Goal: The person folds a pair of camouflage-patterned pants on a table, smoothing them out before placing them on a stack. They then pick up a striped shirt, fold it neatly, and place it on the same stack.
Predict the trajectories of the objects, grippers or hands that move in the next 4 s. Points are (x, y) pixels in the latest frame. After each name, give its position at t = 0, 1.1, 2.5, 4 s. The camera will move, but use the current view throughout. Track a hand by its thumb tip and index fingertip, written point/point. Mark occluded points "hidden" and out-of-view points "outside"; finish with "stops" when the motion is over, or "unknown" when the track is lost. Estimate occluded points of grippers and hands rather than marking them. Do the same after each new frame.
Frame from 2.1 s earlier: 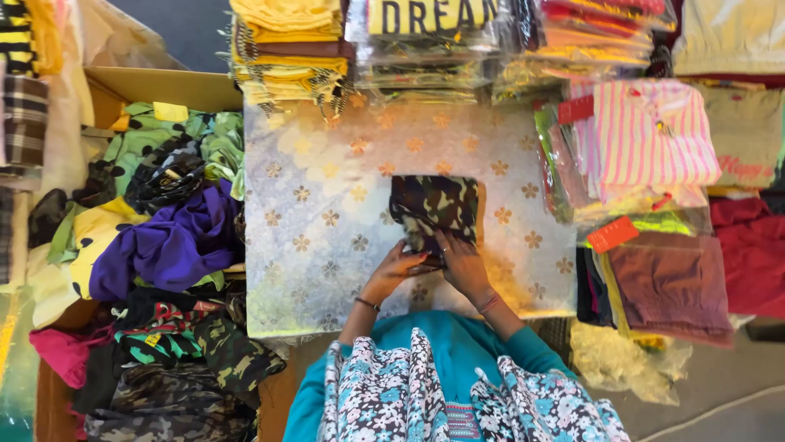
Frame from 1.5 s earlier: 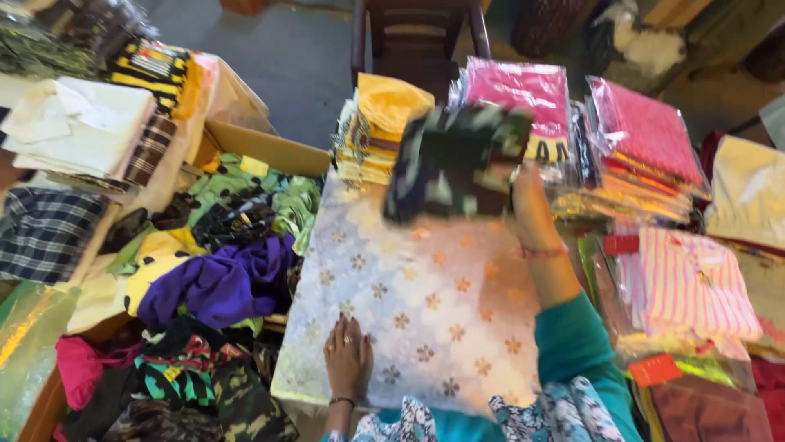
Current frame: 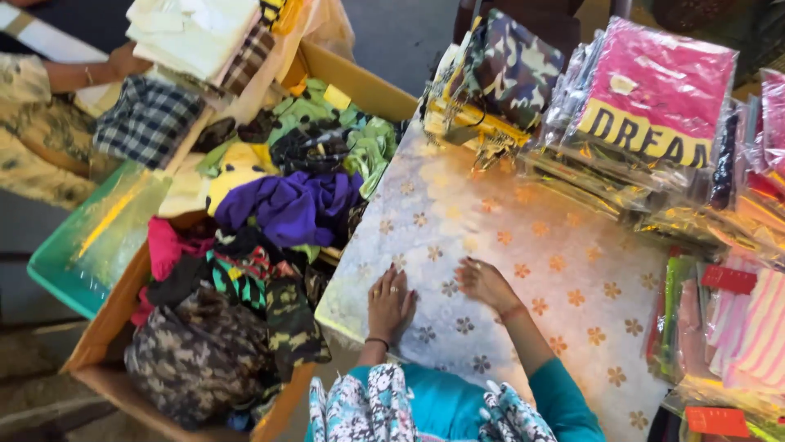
green and yellow camouflage pants: (293, 324) (323, 269) (606, 279) (488, 323)
left hand: (411, 293)/(401, 272) (334, 283)/(327, 288) (472, 203)/(462, 198) (415, 306)/(398, 298)
right hand: (472, 258)/(461, 263) (545, 341)/(526, 331) outside (588, 413)/(598, 403)

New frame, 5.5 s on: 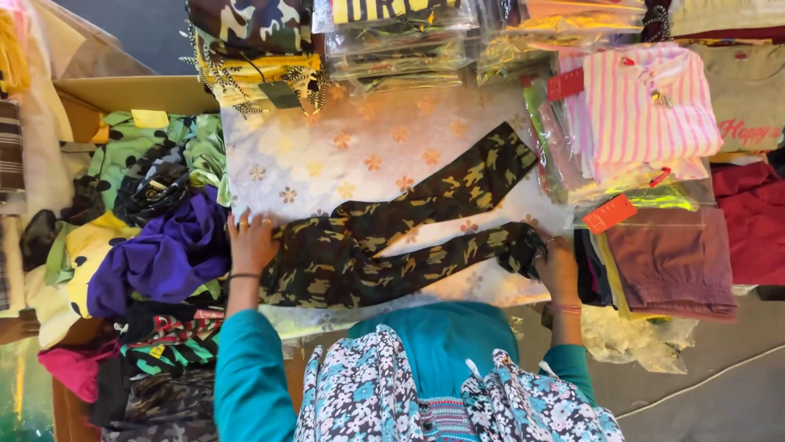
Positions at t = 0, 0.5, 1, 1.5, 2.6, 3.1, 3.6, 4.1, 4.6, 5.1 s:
green and yellow camouflage pants: (386, 243) (357, 254) (336, 273) (364, 314) (387, 243) (391, 248) (422, 316) (400, 232) (402, 229) (379, 230)
left hand: (271, 235)/(266, 218) (164, 364)/(160, 351) (138, 403)/(133, 392) (118, 394)/(112, 377) (338, 303)/(334, 288) (295, 297)/(290, 283) (197, 345)/(180, 344) (306, 219)/(272, 207) (329, 300)/(293, 272) (204, 272)/(208, 269)
right hand: (539, 251)/(541, 241) (516, 220)/(510, 213) (498, 185)/(490, 175) (621, 239)/(622, 225) (580, 212)/(590, 213) (592, 212)/(598, 205) (652, 256)/(651, 238) (568, 249)/(566, 237) (550, 232)/(571, 234) (571, 217)/(581, 211)

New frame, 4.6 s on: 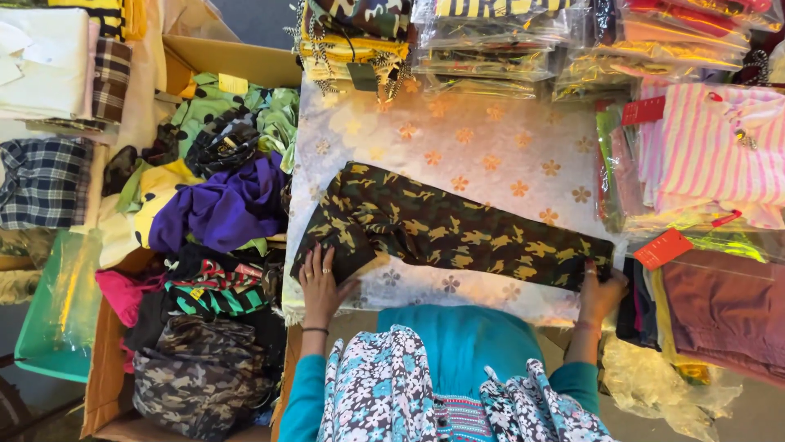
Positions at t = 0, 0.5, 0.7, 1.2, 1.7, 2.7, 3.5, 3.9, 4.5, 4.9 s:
green and yellow camouflage pants: (442, 228) (419, 225) (433, 236) (428, 247) (417, 243) (417, 228) (411, 228) (421, 232) (401, 236) (383, 237)
left hand: (359, 283)/(330, 248) (247, 233)/(251, 232) (268, 240)/(260, 247) (249, 250)/(227, 241) (349, 219)/(350, 205) (380, 220)/(363, 196) (346, 202)/(343, 175) (347, 206)/(351, 199) (367, 229)/(360, 204) (366, 230)/(358, 206)
right hand: (590, 261)/(611, 267) (616, 249)/(628, 245) (607, 253)/(617, 248) (611, 260)/(618, 267) (601, 259)/(627, 253) (583, 245)/(614, 244) (585, 240)/(609, 246) (601, 244)/(596, 240) (549, 243)/(561, 225) (514, 235)/(530, 242)

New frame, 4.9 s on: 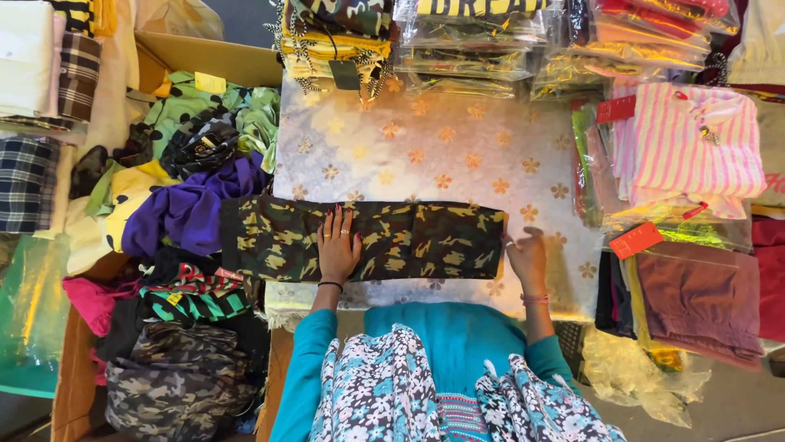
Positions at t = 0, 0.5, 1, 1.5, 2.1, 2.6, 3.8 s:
green and yellow camouflage pants: (374, 241) (406, 240) (399, 247) (395, 246) (396, 248) (442, 240) (459, 212)
left hand: (357, 234)/(349, 210) (390, 242)/(384, 214) (393, 223)/(405, 212) (406, 229)/(399, 216) (319, 255)/(285, 253) (432, 246)/(406, 234) (351, 254)/(326, 237)
right hand: (504, 236)/(519, 243) (541, 231)/(549, 230) (472, 242)/(480, 227) (423, 264)/(421, 225) (413, 265)/(409, 226) (424, 235)/(425, 217) (468, 216)/(460, 176)

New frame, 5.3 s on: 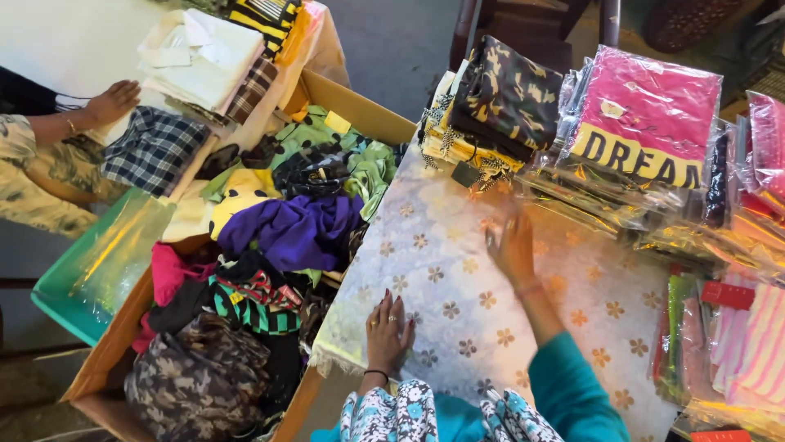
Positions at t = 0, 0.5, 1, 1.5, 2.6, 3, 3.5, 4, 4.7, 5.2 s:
brown camouflage pants: (309, 317) (309, 317) (293, 323) (545, 317) (546, 392) (564, 401) (551, 383) (558, 423) (496, 409) (457, 407)
left hand: (408, 322)/(397, 299) (381, 318)/(359, 304) (261, 330)/(265, 325) (532, 370)/(508, 353) (497, 398)/(509, 376) (518, 400)/(531, 395) (488, 368)/(497, 349) outside/(554, 410) (409, 424)/(420, 409) outside/(346, 394)
right hand: (486, 228)/(506, 196) (525, 369)/(534, 346) (538, 379)/(549, 359) (536, 375)/(550, 363) outside/(576, 437) outside/(592, 435) (575, 425)/(648, 405) (521, 428)/(540, 402) (575, 433)/(570, 408) (563, 428)/(562, 389)

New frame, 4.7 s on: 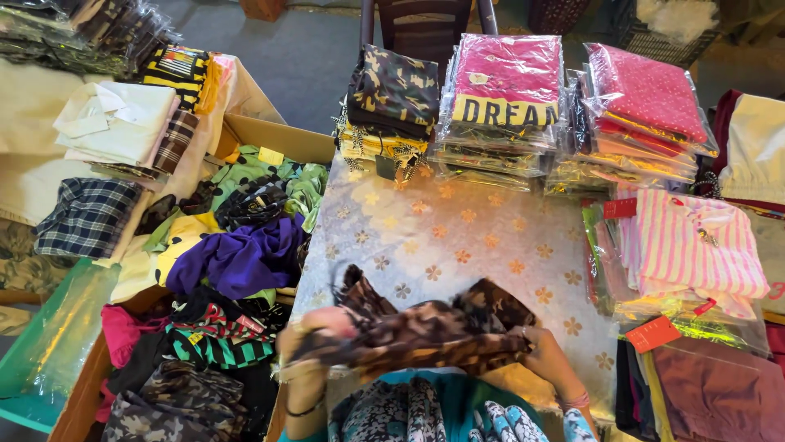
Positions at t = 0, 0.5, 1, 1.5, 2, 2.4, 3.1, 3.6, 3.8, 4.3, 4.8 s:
brown camouflage pants: (423, 334) (395, 348) (422, 275) (431, 274) (430, 289) (406, 298) (429, 303) (440, 303) (439, 303) (402, 316) (410, 342)
left hand: (324, 337)/(339, 332) (237, 367)/(269, 332) (285, 244)/(277, 236) (305, 292)/(315, 284) (302, 316)/(301, 309) (270, 317)/(269, 315) (313, 273)/(298, 269) (345, 277)/(344, 276) (347, 279)/(347, 280) (250, 357)/(251, 350) (233, 420)/(242, 396)
right hand: (518, 356)/(508, 335) (516, 362)/(508, 328) (590, 291)/(594, 257) (574, 359)/(572, 344) (568, 395)/(573, 387) (589, 403)/(590, 389) (572, 356)/(577, 352) (539, 357)/(545, 349) (545, 356)/(551, 350) (551, 368)/(558, 358) (444, 337)/(424, 311)

